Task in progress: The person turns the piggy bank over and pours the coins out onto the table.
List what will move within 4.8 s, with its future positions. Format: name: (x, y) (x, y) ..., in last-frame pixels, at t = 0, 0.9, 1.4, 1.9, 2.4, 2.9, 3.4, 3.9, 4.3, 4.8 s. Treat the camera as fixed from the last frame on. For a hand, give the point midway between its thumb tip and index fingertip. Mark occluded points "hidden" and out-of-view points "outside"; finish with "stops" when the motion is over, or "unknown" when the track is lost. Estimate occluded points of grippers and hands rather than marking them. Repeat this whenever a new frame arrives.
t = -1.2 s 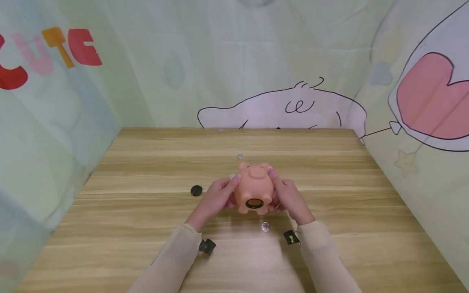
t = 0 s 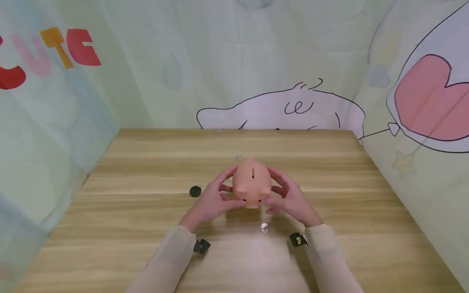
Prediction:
pink piggy bank: (251, 182) (252, 187) (250, 185) (250, 186) (250, 184) (251, 184) (252, 192) (252, 182) stops

